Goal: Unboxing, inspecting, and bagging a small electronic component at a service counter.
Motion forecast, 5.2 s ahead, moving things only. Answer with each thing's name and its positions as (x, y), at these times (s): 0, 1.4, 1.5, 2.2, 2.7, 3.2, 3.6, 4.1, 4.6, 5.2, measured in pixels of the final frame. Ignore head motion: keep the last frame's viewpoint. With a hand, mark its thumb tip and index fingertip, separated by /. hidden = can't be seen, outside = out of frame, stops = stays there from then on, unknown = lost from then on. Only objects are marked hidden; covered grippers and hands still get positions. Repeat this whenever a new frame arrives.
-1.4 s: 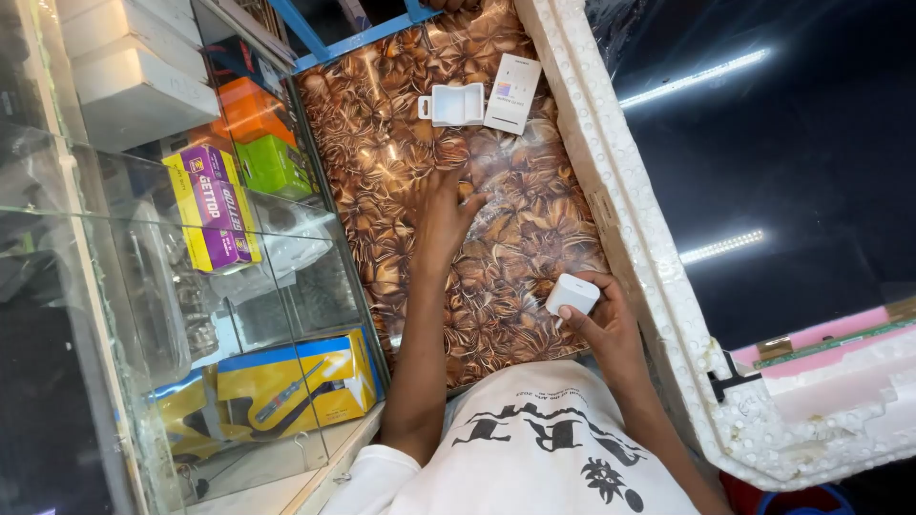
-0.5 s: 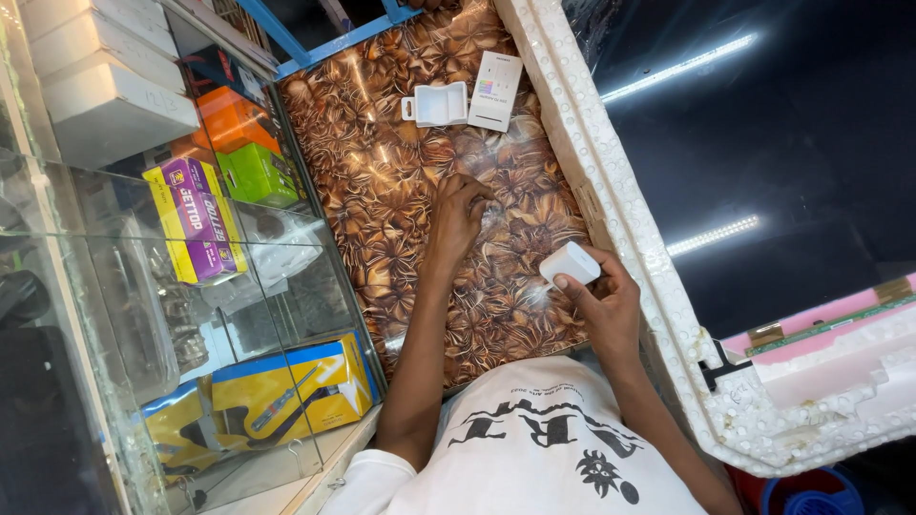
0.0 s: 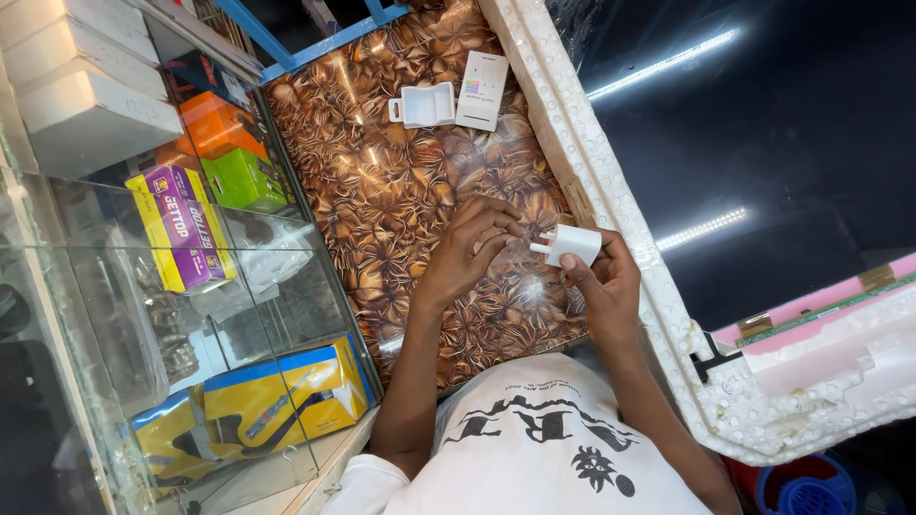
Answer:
white USB wall charger: (574, 246) (556, 273) (556, 274) (553, 316) (596, 291) (567, 305) (567, 300) (584, 345) (570, 328) (575, 314)
small clear plastic bag: (501, 243) (514, 268) (514, 268) (526, 290) (533, 292) (539, 296) (541, 308) (540, 298) (520, 288) (499, 290)
left hand: (511, 240)/(520, 237) (526, 249)/(530, 247) (529, 253)/(532, 250) (528, 337)/(559, 273) (544, 335)/(568, 268) (556, 344)/(578, 271) (565, 343)/(584, 270) (557, 335)/(569, 244) (536, 319)/(546, 267) (535, 332)/(528, 306)
right hand: (567, 259)/(579, 238) (544, 291)/(561, 266) (544, 292)/(561, 266) (537, 334)/(549, 306) (576, 304)/(608, 280) (564, 321)/(563, 288) (564, 314)/(564, 283) (577, 354)/(557, 304) (557, 331)/(551, 305) (577, 301)/(565, 294)

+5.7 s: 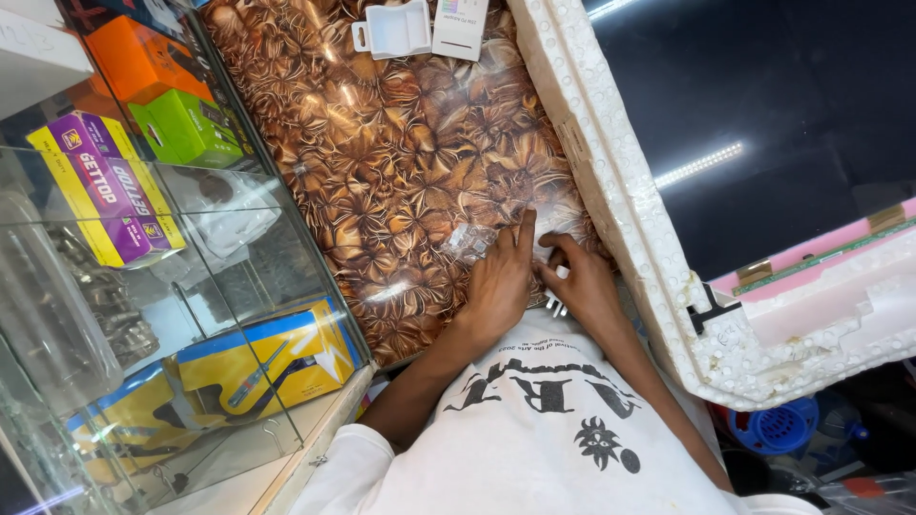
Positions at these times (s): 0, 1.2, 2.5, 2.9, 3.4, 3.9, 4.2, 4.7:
white USB wall charger: (561, 278) (562, 258) (564, 253) (564, 245) (563, 237) (550, 245) (551, 250) (560, 227)
small clear plastic bag: (474, 242) (509, 203) (502, 204) (505, 198) (500, 202) (482, 206) (493, 203) (496, 189)
left hand: (520, 271)/(527, 212) (521, 260)/(538, 207) (530, 238)/(531, 233) (525, 237)/(531, 226) (525, 238)/(535, 215) (527, 234)/(534, 214) (533, 235)/(538, 219) (546, 237)/(554, 218)
right hand: (538, 270)/(541, 244) (538, 244)/(541, 248) (554, 269)/(580, 231) (570, 259)/(583, 225) (563, 261)/(587, 220) (550, 268)/(571, 230) (543, 266)/(558, 226) (554, 251)/(577, 213)

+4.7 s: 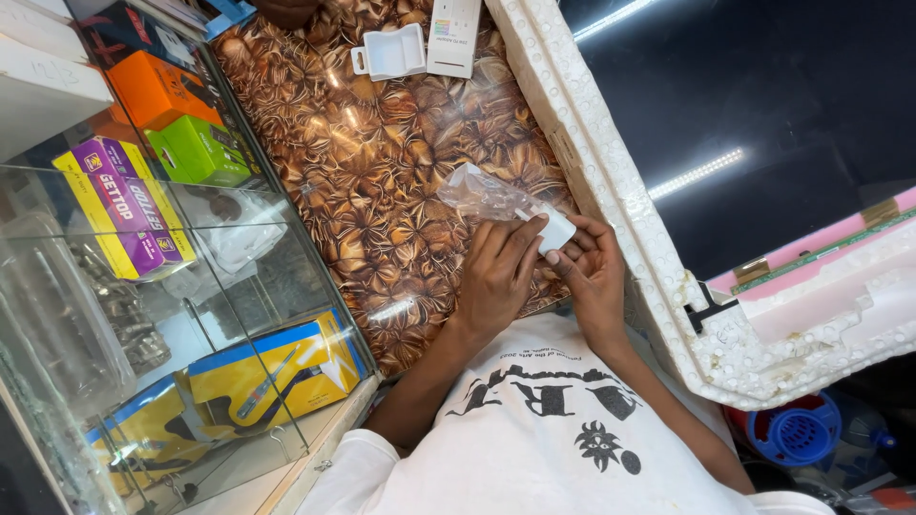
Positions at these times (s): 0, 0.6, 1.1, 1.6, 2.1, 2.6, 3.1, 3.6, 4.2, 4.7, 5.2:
white USB wall charger: (552, 229) (553, 223) (548, 230) (542, 235) (526, 249) (535, 255) (533, 262) (541, 266) (542, 275) (531, 271) (532, 264)
small clear plastic bag: (488, 195) (483, 184) (478, 203) (518, 209) (560, 303) (566, 310) (560, 314) (579, 309) (579, 316) (572, 319) (558, 313)
left hand: (538, 238)/(544, 220) (523, 236)/(483, 213) (521, 243)/(521, 225) (525, 249)/(517, 211) (516, 255)/(520, 219) (521, 262)/(531, 204) (524, 271)/(526, 201) (530, 277)/(534, 205) (533, 286)/(546, 205) (530, 291)/(534, 200) (526, 278)/(529, 196)
right hand: (547, 253)/(569, 216) (553, 251)/(573, 210) (546, 256)/(572, 217) (537, 262)/(566, 225) (583, 249)/(565, 223) (554, 255)/(548, 221) (548, 256)/(539, 246) (549, 245)/(544, 243) (544, 256)/(542, 245) (546, 267)/(544, 261) (558, 269)/(550, 256)

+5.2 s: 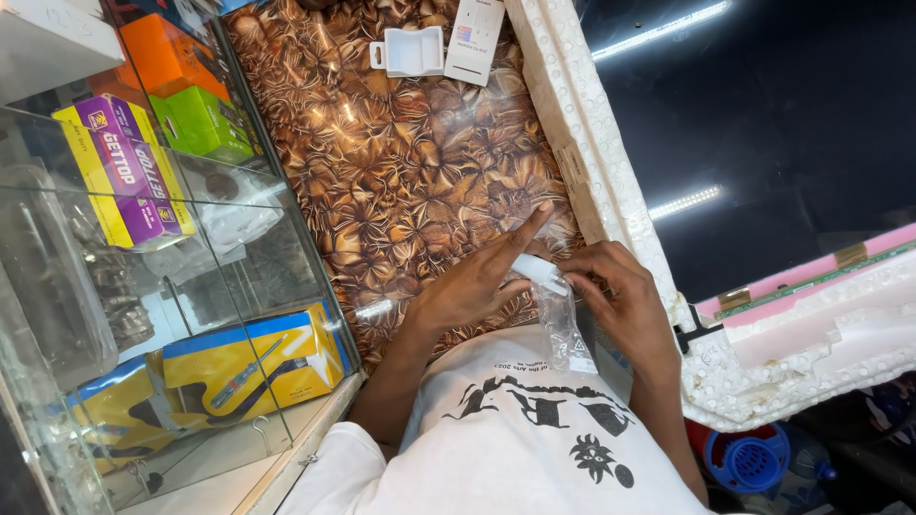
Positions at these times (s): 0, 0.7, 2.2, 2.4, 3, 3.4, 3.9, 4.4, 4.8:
white USB wall charger: (540, 272) (544, 282) (540, 256) (547, 254) (569, 254) (560, 249) (555, 247) (556, 249) (551, 254)
small clear plastic bag: (561, 322) (591, 310) (518, 181) (514, 181) (486, 187) (494, 190) (492, 183) (498, 208) (520, 252)
left hand: (530, 285)/(546, 206) (536, 296)/(553, 216) (541, 244)/(535, 232) (529, 240)/(531, 234) (496, 219)/(493, 246) (511, 222)/(512, 247) (515, 234)/(532, 234) (531, 248)/(540, 229) (553, 270)/(553, 229)
right hand: (564, 280)/(557, 266) (561, 266)/(558, 262) (540, 266)/(542, 255) (544, 265)/(545, 253) (574, 263)/(566, 249) (567, 259)/(564, 240) (550, 264)/(560, 241) (556, 261)/(556, 235) (556, 271)/(547, 239)

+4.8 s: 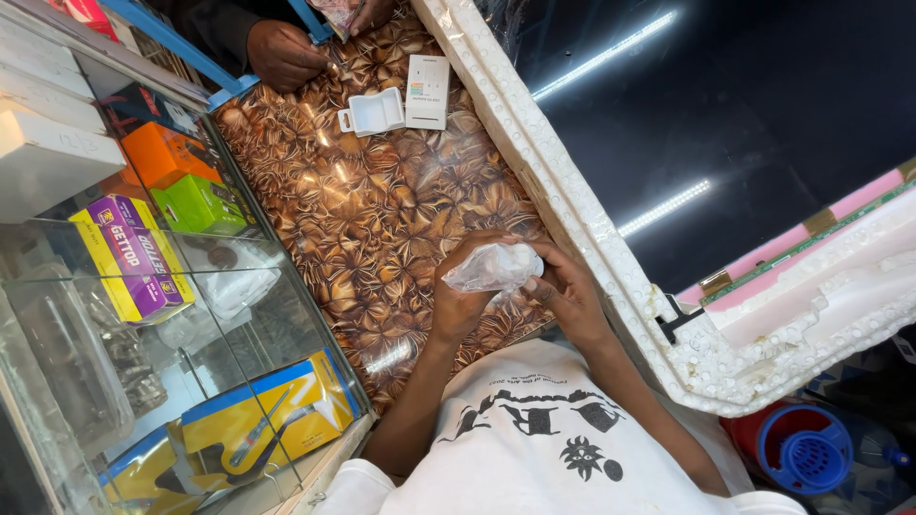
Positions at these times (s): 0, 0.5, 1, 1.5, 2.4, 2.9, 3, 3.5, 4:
white USB wall charger: (515, 265) (519, 253) (500, 251) (498, 245) (505, 274) stops
small clear plastic bag: (487, 267) (469, 247) (466, 228) (489, 233) (506, 266) (490, 260) (492, 260) (487, 261) (501, 254)
left hand: (516, 278)/(512, 241) (516, 272)/(511, 252) (515, 268)/(516, 260) (528, 278)/(527, 268) (499, 257)/(495, 250) (428, 237)/(435, 225) (476, 269)/(448, 217) (436, 230)/(435, 222) (470, 242)/(476, 242)
right hand: (524, 279)/(512, 253) (534, 267)/(539, 240) (519, 278)/(533, 242) (519, 272)/(539, 236) (546, 235)/(527, 237) (498, 281)/(504, 255) (500, 281)/(506, 257) (500, 281)/(503, 260) (513, 261)/(504, 247)

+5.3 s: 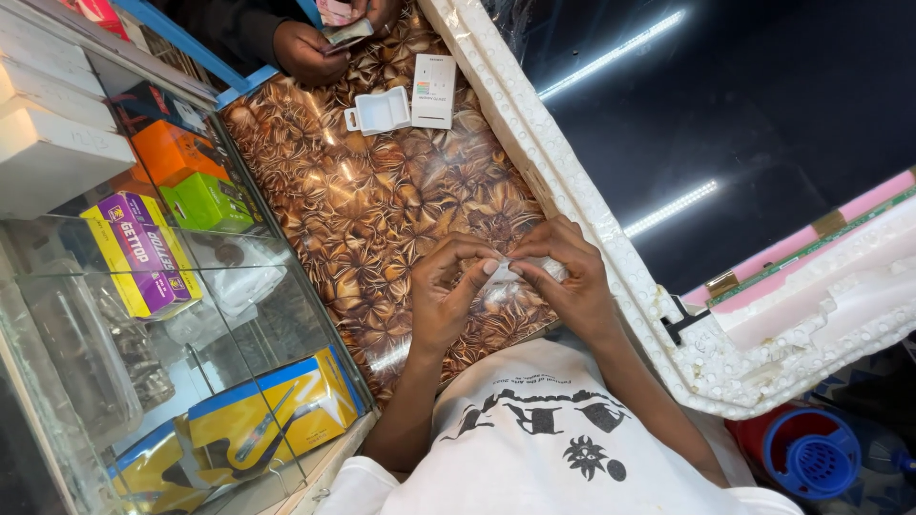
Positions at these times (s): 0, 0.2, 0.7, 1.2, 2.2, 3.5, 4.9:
white USB wall charger: (504, 279) (503, 279) (506, 286) (503, 289) (488, 273) (490, 264) (441, 200)
small clear plastic bag: (508, 276) (509, 276) (510, 281) (504, 281) (480, 261) (495, 261) (443, 196)
white plastic packaging tray: (381, 112) (381, 112) (381, 112) (381, 112) (381, 112) (387, 116) (430, 207)
left hand: (492, 261)/(495, 254) (490, 259)/(494, 253) (502, 269)/(501, 262) (478, 260)/(478, 256) (476, 248)/(481, 222) (396, 139)/(364, 94) (448, 226)/(425, 192)
right hand: (509, 267)/(509, 256) (510, 263)/(508, 259) (510, 266)/(508, 262) (497, 285)/(502, 276) (486, 301)/(475, 238) (492, 268)/(491, 240) (436, 198)/(453, 187)

